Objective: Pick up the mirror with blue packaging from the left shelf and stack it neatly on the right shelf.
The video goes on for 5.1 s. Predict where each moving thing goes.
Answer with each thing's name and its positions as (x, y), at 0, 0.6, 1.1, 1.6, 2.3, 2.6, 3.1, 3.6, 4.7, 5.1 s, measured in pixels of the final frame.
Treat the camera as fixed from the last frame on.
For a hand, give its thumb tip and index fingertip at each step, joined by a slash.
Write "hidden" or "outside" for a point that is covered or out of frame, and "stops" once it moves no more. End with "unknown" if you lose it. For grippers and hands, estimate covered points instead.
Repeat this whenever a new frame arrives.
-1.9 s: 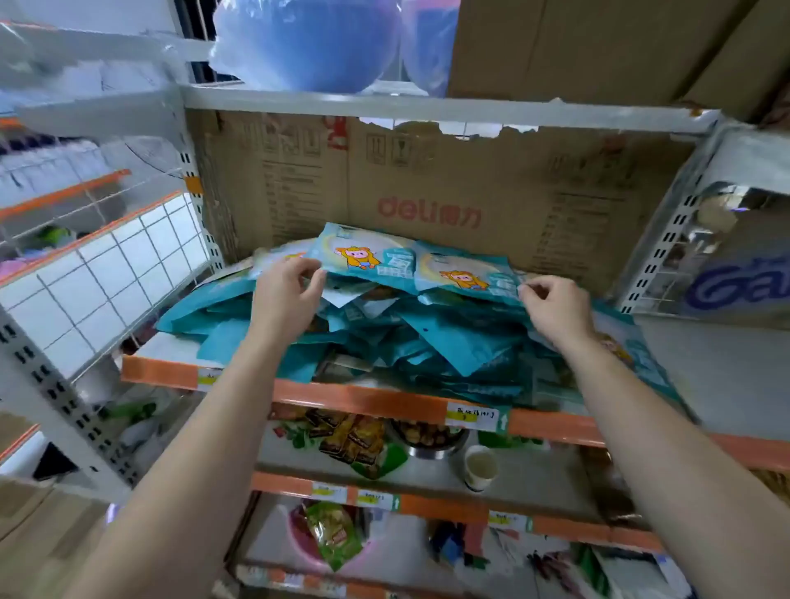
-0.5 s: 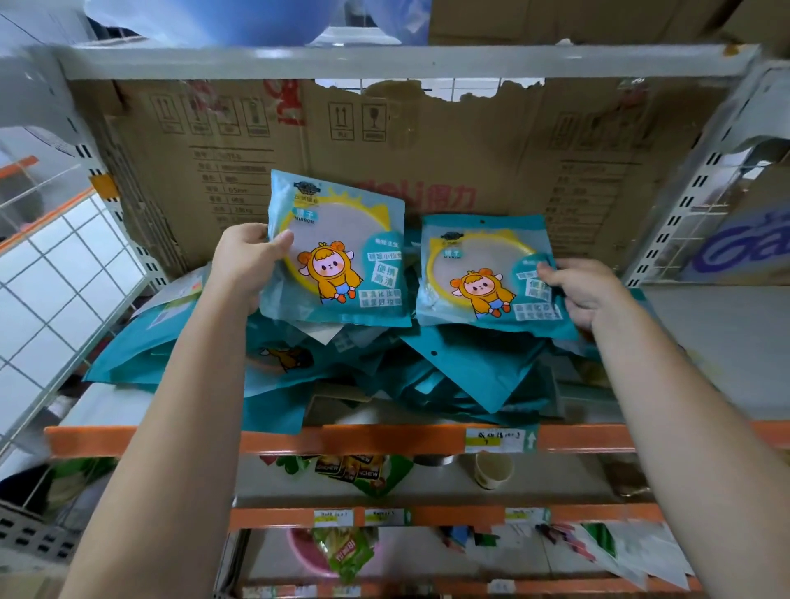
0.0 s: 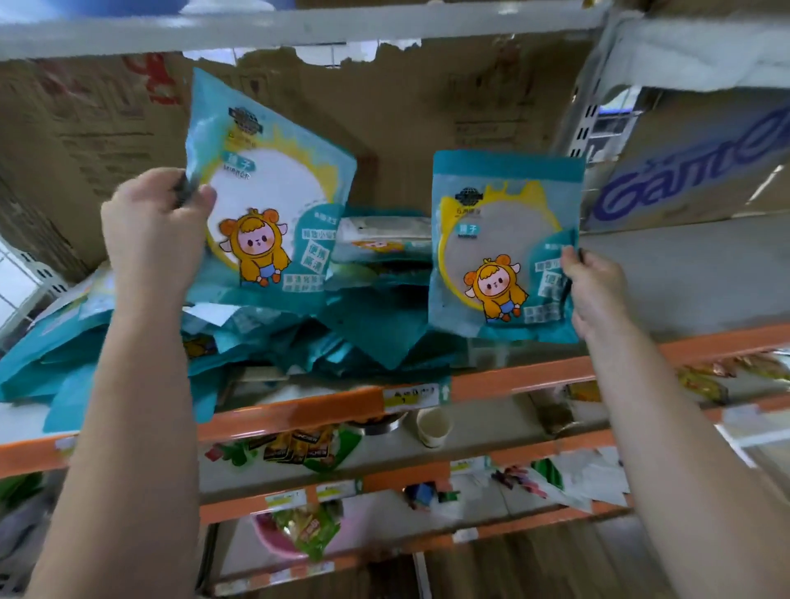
yellow mirror in teal packet: (265, 204) (526, 212) (658, 243) (716, 217) (723, 230) (739, 240) (757, 245) (760, 252) (698, 255) (697, 260)
yellow mirror in teal packet: (506, 247) (729, 286) outside outside outside outside outside outside outside outside
left hand: (210, 184)/(212, 202) (530, 190)/(496, 180) (685, 220)/(660, 214) (731, 193)/(712, 201) (745, 219)/(755, 211) (761, 232)/(777, 226) (789, 235)/outside outside (749, 232)/(728, 240) (749, 241)/(732, 251)
right hand: (562, 247)/(553, 250) outside/(788, 296) outside outside outside outside outside outside outside outside

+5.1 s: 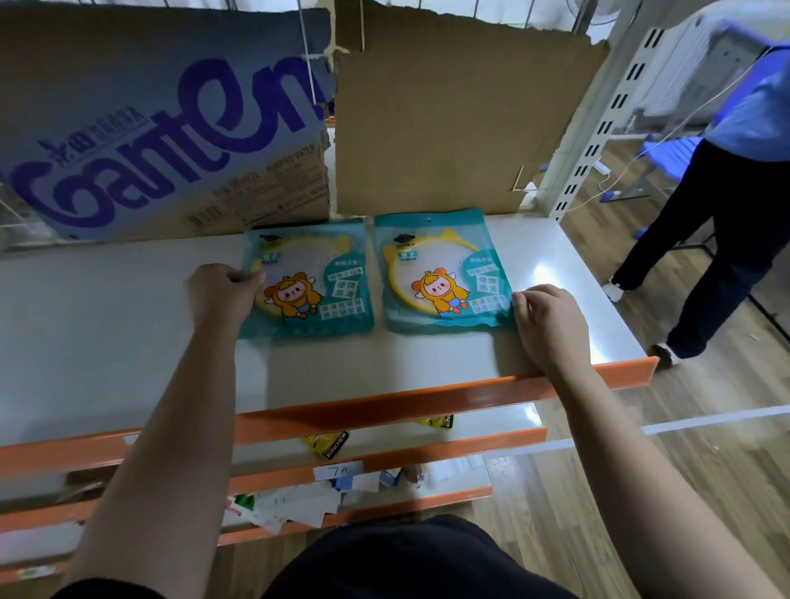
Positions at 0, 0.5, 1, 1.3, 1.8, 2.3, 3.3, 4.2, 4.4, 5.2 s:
left hand: (264, 271)/(250, 282) (256, 277)/(232, 270) (112, 389)/(96, 372) outside outside outside outside outside outside outside
right hand: (519, 292)/(515, 303) (492, 284)/(495, 274) (250, 319)/(252, 300) outside/(12, 377) outside outside outside outside outside outside

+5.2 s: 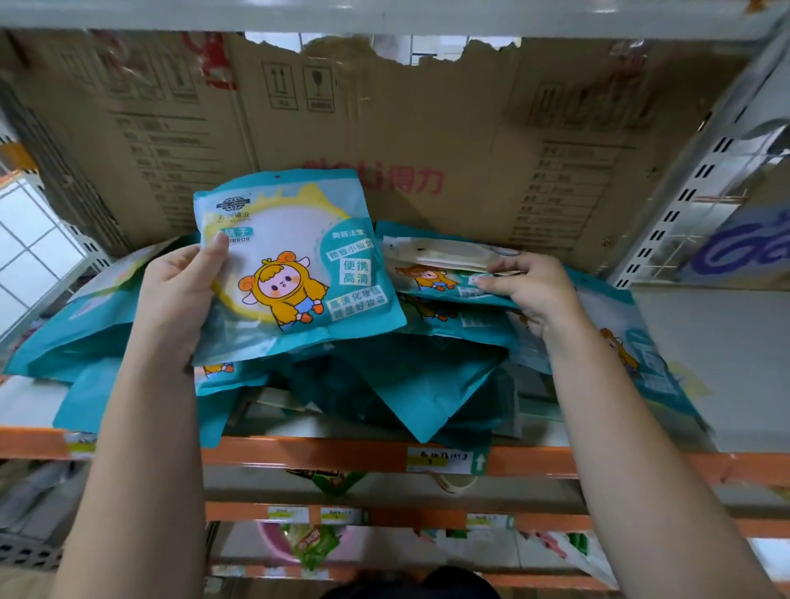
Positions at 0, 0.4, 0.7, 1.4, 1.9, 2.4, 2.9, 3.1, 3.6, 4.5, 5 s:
yellow mirror in teal packet: (296, 263) (292, 285) (299, 315) (301, 365) (515, 376) (779, 411) outside outside outside outside outside
grey mirror in teal packet: (444, 274) (452, 274) (446, 278) (474, 348) (665, 404) outside outside outside outside outside outside
left hand: (226, 231)/(244, 251) (209, 259)/(235, 284) (210, 292)/(236, 319) (209, 346)/(226, 375) (443, 344)/(472, 356) (722, 393)/(762, 403) (782, 338)/(787, 338) outside outside outside outside
right hand: (471, 282)/(483, 272) (488, 288)/(506, 277) (471, 279)/(484, 274) (518, 352)/(512, 353) (740, 415)/(721, 423) outside outside outside outside outside outside

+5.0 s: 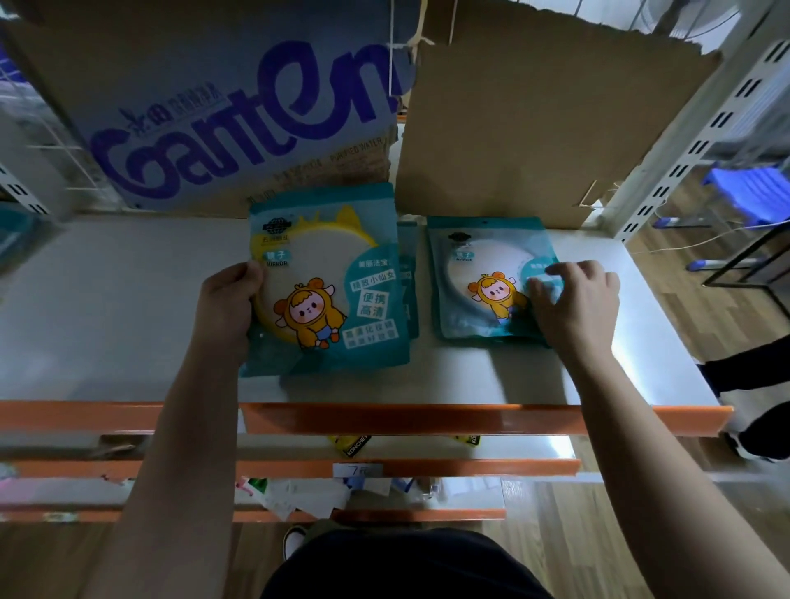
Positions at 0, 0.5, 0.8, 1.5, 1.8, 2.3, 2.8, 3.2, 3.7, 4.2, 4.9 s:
yellow mirror in teal packet: (326, 279) (349, 276) (359, 278) (359, 265) stops
left hand: (258, 263)/(275, 262) (309, 247)/(296, 252) (314, 252)/(297, 257) (251, 268)/(254, 264) (146, 284)/(147, 275) outside outside outside outside outside outside
right hand: (536, 279)/(553, 270) (487, 327)/(491, 319) (485, 326)/(490, 313) (462, 299)/(461, 293) (337, 289)/(339, 279) outside outside outside outside outside outside

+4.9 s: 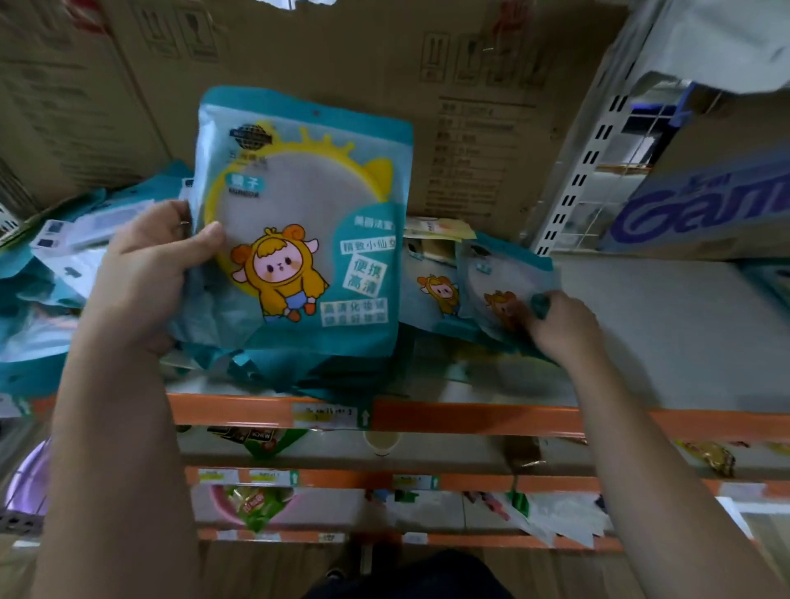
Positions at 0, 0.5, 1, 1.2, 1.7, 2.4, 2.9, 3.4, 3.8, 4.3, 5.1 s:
yellow mirror in teal packet: (300, 228) (341, 253) (338, 286) (340, 278) (322, 260) (478, 295) (659, 319) (756, 301) (783, 301) outside outside
grey mirror in teal packet: (506, 296) (510, 307) (498, 319) (501, 319) (500, 313) (665, 340) outside outside outside outside outside
left hand: (222, 223)/(227, 212) (285, 252)/(286, 243) (284, 254)/(291, 270) (281, 252)/(287, 271) (244, 246)/(236, 267) (435, 285)/(440, 300) (639, 311)/(646, 327) (747, 284)/(765, 298) (789, 283)/outside outside outside
right hand: (513, 304)/(540, 307) (509, 311)/(546, 301) (537, 318)/(535, 316) (549, 317)/(551, 313) (556, 321)/(548, 315) (747, 353)/(734, 350) outside outside outside outside outside

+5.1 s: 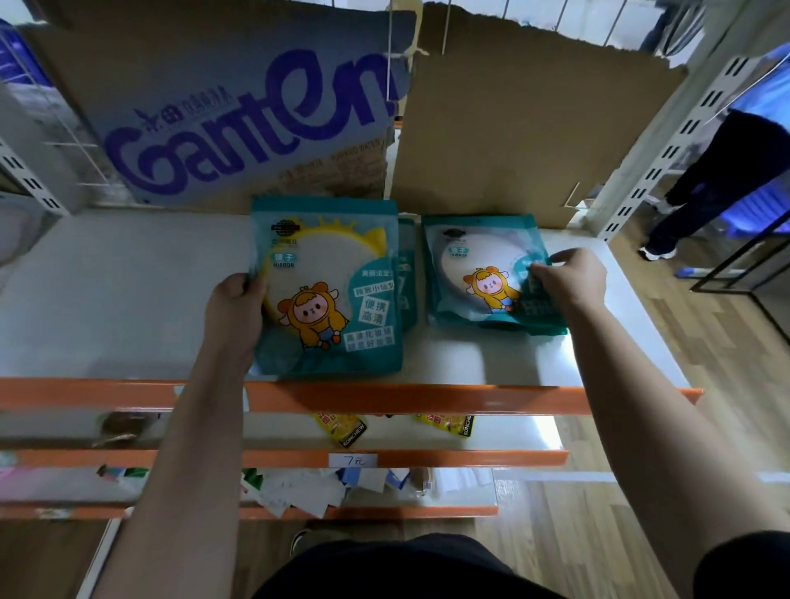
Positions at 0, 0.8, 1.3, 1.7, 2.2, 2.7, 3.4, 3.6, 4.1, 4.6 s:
yellow mirror in teal packet: (326, 287) (332, 272) (348, 269) (359, 270) (361, 264) (361, 264) hidden hidden hidden hidden
left hand: (259, 277)/(270, 285) (269, 259)/(280, 272) (310, 244)/(291, 259) (312, 247)/(276, 239) (133, 288)/(125, 282) outside outside outside outside outside
right hand: (534, 263)/(550, 263) (506, 283)/(509, 271) (471, 331)/(478, 311) (461, 318)/(470, 304) (295, 297)/(297, 277) outside outside outside outside outside

